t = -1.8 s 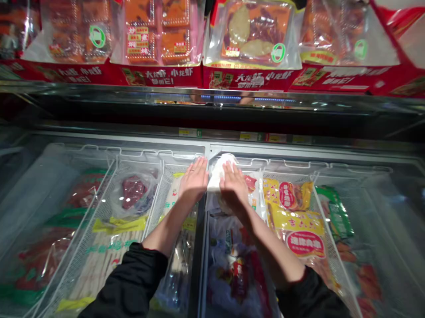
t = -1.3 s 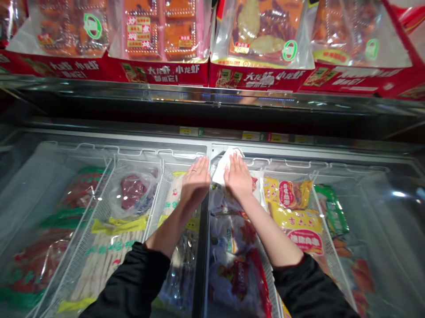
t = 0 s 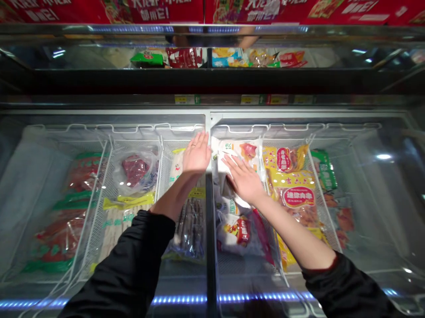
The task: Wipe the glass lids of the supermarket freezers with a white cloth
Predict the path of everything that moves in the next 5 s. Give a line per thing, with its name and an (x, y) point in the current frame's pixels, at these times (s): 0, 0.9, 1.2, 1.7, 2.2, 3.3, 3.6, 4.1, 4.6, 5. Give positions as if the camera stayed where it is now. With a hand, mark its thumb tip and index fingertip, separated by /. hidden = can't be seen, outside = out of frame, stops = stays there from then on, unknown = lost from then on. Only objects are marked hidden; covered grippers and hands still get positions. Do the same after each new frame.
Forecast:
white cloth: (227, 166) (242, 164) (223, 169) (232, 169) (247, 217) (220, 205) (236, 237) (221, 229) (243, 248) (225, 276)
left hand: (207, 148)/(209, 134) (205, 173)/(206, 152) (205, 171)/(205, 153) (204, 203)/(203, 183) (205, 202)/(204, 184) (204, 237)/(205, 214) (205, 242)/(205, 218) (204, 241)/(205, 217) (206, 244)/(208, 219) (205, 273)/(208, 247)
right hand: (229, 176)/(221, 160) (240, 163)/(243, 144) (223, 175)/(222, 157) (230, 171)/(234, 153) (244, 221)/(243, 199) (222, 208)/(216, 187) (243, 250)/(227, 230) (216, 237)/(209, 215) (240, 248)/(238, 224) (224, 283)/(219, 255)

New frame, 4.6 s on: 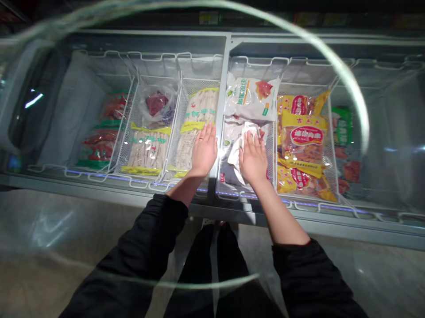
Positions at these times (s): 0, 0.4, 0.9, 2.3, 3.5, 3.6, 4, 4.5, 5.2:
white cloth: (244, 151) (225, 170) (228, 158) (229, 180) (270, 204) (293, 207) (234, 198) (222, 207) (192, 191)
left hand: (213, 141)/(217, 123) (210, 163)/(214, 146) (210, 167)/(215, 149) (210, 166)/(214, 149) (208, 186)/(213, 168) (210, 200)/(215, 180) (221, 219)/(231, 197) (217, 218)/(215, 193) (192, 204)/(205, 188)
right hand: (241, 149)/(242, 131) (224, 172)/(222, 157) (225, 158)/(225, 141) (225, 186)/(234, 165) (272, 221)/(274, 199) (289, 222)/(292, 202) (228, 222)/(225, 202) unknown

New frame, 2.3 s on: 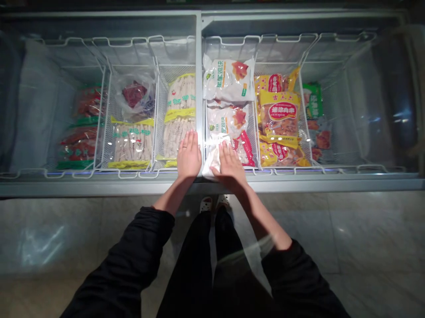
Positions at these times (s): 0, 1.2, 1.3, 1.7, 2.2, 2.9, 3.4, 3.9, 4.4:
white cloth: (216, 159) (254, 175) (274, 174) (222, 174) (212, 183) (182, 173) (188, 170) (193, 160) (194, 147)
left hand: (196, 147)/(198, 131) (197, 167)/(200, 150) (200, 179)/(203, 161) (212, 194)/(219, 174) (208, 193)/(203, 171) (183, 185)/(194, 168) (183, 176)/(198, 168) (186, 168)/(201, 159) (191, 157)/(203, 144)
right hand: (213, 165)/(219, 145) (257, 189)/(258, 171) (271, 187)/(273, 171) (218, 195)/(214, 180) unknown

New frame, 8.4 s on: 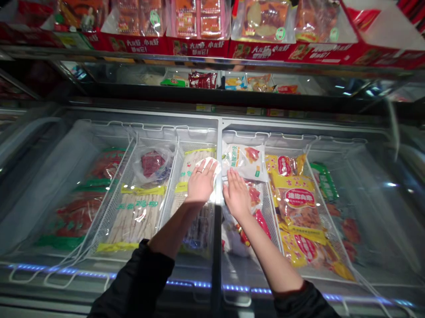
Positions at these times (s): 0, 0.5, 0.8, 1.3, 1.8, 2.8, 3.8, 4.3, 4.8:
white cloth: (209, 170) (203, 156) (211, 142) (214, 133) (217, 126) (214, 125) (199, 128) (194, 132) (200, 134)
left hand: (214, 174)/(217, 162) (209, 159)/(212, 149) (214, 143)/(217, 136) (215, 136)/(220, 130) (215, 129)/(220, 124) (213, 127)/(218, 123) (202, 130)/(204, 123) (197, 134)/(199, 127) (203, 138)/(206, 130)
right hand: (227, 184)/(228, 170) (227, 159)/(227, 148) (226, 156)/(226, 146) (227, 157)/(226, 148) (229, 158)/(225, 147) (226, 143)/(222, 132) (221, 145)/(214, 129) (222, 145)/(215, 129) (222, 142)/(217, 128)

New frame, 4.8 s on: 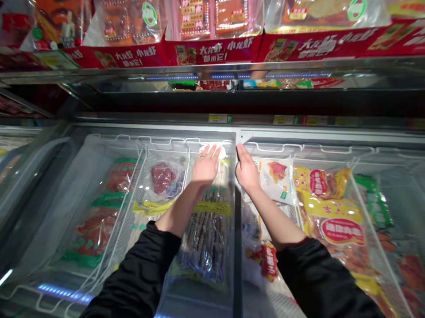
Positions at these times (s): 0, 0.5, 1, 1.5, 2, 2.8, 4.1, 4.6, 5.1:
white cloth: (213, 153) (207, 161) (206, 176) (229, 193) (218, 186) (204, 171) (190, 180) (205, 199) (225, 236)
left hand: (216, 158)/(220, 147) (212, 168)/(215, 155) (209, 186)/(216, 172) (228, 204)/(239, 191) (218, 196)/(224, 181) (202, 182)/(210, 169) (190, 192)/(201, 179) (203, 212)/(216, 199) (219, 251)/(235, 239)
right hand: (239, 162)/(234, 144) (241, 161)/(234, 144) (242, 175)/(234, 156) (251, 209)/(239, 183) (244, 199)/(236, 180) (226, 196)/(215, 176) (231, 200)/(225, 177) (236, 255)/(227, 224) (244, 287)/(241, 253)

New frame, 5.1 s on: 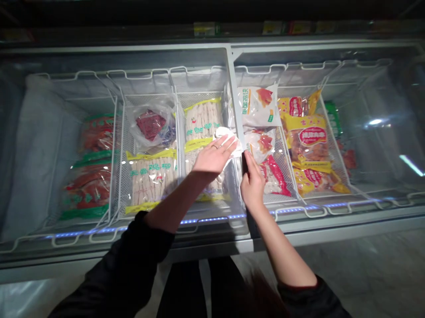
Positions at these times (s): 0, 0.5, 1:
white cloth: (229, 142) (229, 160) (228, 175)
left hand: (225, 156)/(238, 143) (229, 174)/(240, 160) (227, 188)/(239, 174)

